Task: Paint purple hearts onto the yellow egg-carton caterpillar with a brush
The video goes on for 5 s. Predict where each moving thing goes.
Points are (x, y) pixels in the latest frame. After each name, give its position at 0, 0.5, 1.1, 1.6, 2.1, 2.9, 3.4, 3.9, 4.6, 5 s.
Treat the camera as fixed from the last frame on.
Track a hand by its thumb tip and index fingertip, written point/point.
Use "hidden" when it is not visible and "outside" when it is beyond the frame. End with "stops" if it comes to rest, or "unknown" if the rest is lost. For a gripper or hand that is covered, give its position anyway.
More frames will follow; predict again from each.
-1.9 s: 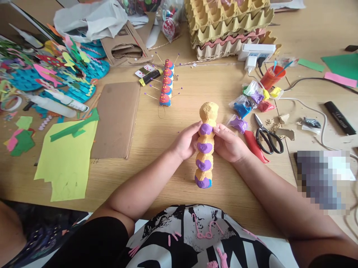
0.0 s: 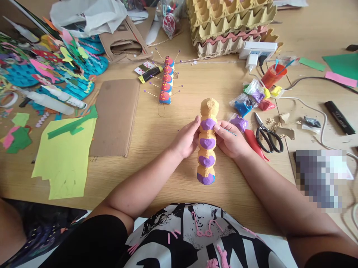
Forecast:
right hand: (214, 124)/(213, 129) (207, 130)/(212, 131) (208, 131)/(212, 131) (210, 129)/(214, 130) (210, 130)/(214, 129) (211, 130)/(213, 129) (209, 128)/(213, 133) (208, 129)/(215, 135) (214, 125)/(214, 133) (213, 125)/(212, 131)

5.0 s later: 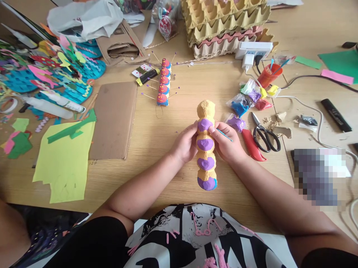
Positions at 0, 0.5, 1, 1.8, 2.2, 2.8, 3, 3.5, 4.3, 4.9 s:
thin blue sculpting tool: (224, 135) (226, 135) (222, 130) (219, 130) (220, 130) (223, 133) (224, 133) (225, 134) hidden hidden
right hand: (209, 127)/(209, 132) (210, 126)/(212, 133) (210, 127)/(211, 133) (210, 127)/(211, 131) (209, 129)/(211, 130) (206, 129)/(211, 132) (207, 129)/(211, 132) (209, 128)/(211, 133) (215, 122)/(212, 127) (213, 123)/(211, 127)

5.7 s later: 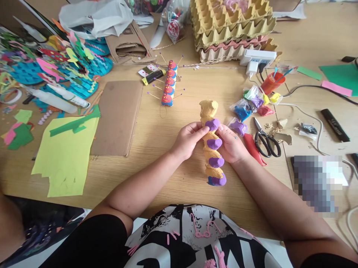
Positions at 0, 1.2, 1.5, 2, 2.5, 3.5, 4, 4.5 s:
yellow egg-carton caterpillar with purple hearts: (213, 143) (204, 145) (204, 146) (201, 147) (204, 149) stops
thin blue sculpting tool: hidden (225, 138) (225, 138) (222, 135) (223, 135) (231, 130) (226, 132) (223, 132)
small bag of purple clay: (238, 127) (238, 127) (238, 127) (238, 127) (238, 127) (226, 128) (218, 127) (217, 128)
left hand: (213, 126)/(209, 128) (208, 121)/(204, 131) (210, 121)/(204, 132) (199, 114)/(200, 129) (197, 124)/(194, 135) (197, 120)/(199, 121) (207, 129)/(207, 126) (208, 129)/(204, 131)
right hand: (218, 125)/(214, 130) (211, 129)/(214, 137) (211, 131)/(214, 138) (210, 128)/(208, 137) (213, 135)/(211, 134) (214, 127)/(225, 126) (208, 134)/(217, 137) (208, 135)/(213, 138)

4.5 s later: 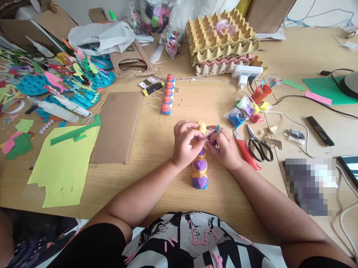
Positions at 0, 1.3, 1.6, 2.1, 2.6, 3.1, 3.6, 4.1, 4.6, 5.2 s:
thin blue sculpting tool: (218, 138) (220, 141) (220, 141) (221, 141) (217, 144) (219, 142) (217, 142) (225, 136) (224, 136) (220, 135)
small bag of purple clay: (211, 135) (211, 137) (211, 139) (217, 140) (208, 142) (209, 137) (208, 134) (207, 132) (213, 135) (212, 138)
right hand: (204, 141)/(209, 144) (208, 138)/(209, 143) (209, 138)/(208, 142) (210, 139)/(211, 144) (205, 144)/(205, 145) (208, 142)/(208, 144) (208, 141)/(204, 143) (205, 143)/(210, 130) (210, 139)/(210, 133) (212, 144)/(209, 136)

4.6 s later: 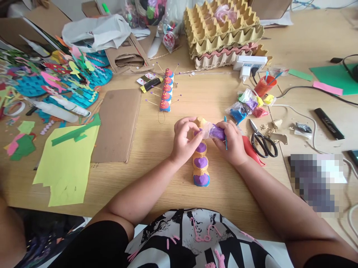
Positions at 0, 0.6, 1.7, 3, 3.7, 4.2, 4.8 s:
thin blue sculpting tool: (226, 132) (222, 131) hidden (220, 129) (233, 111) (224, 128) (222, 127)
small bag of purple clay: (214, 132) (214, 135) hidden (215, 135) (227, 130) hidden hidden
left hand: (201, 131)/(198, 133) (206, 136)/(206, 131) (195, 126)/(196, 127) (209, 137)/(200, 121) (176, 121)/(202, 126) (183, 127)/(210, 133) (207, 135)/(206, 137)

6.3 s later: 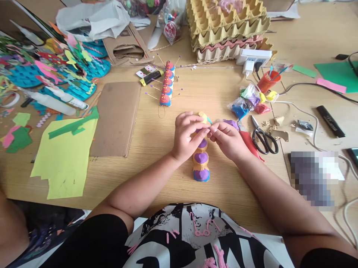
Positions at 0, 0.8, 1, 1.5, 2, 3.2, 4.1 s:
thin blue sculpting tool: (210, 122) (214, 120) (217, 120) (214, 123) (212, 123) (208, 123) (214, 123)
small piece of purple clay: (209, 130) (214, 134) (213, 133) (210, 131) (208, 130) (201, 129) (201, 127)
left hand: (208, 130)/(208, 127) (200, 124)/(200, 117) (195, 121)/(196, 119) (210, 131)/(210, 128) (205, 126)/(202, 129) (195, 127)/(191, 133) (199, 126)/(192, 129)
right hand: (210, 127)/(209, 134) (214, 124)/(213, 135) (216, 121)/(215, 135) (212, 126)/(211, 139) (210, 128)/(211, 139) (204, 132)/(209, 139) (204, 127)/(208, 132)

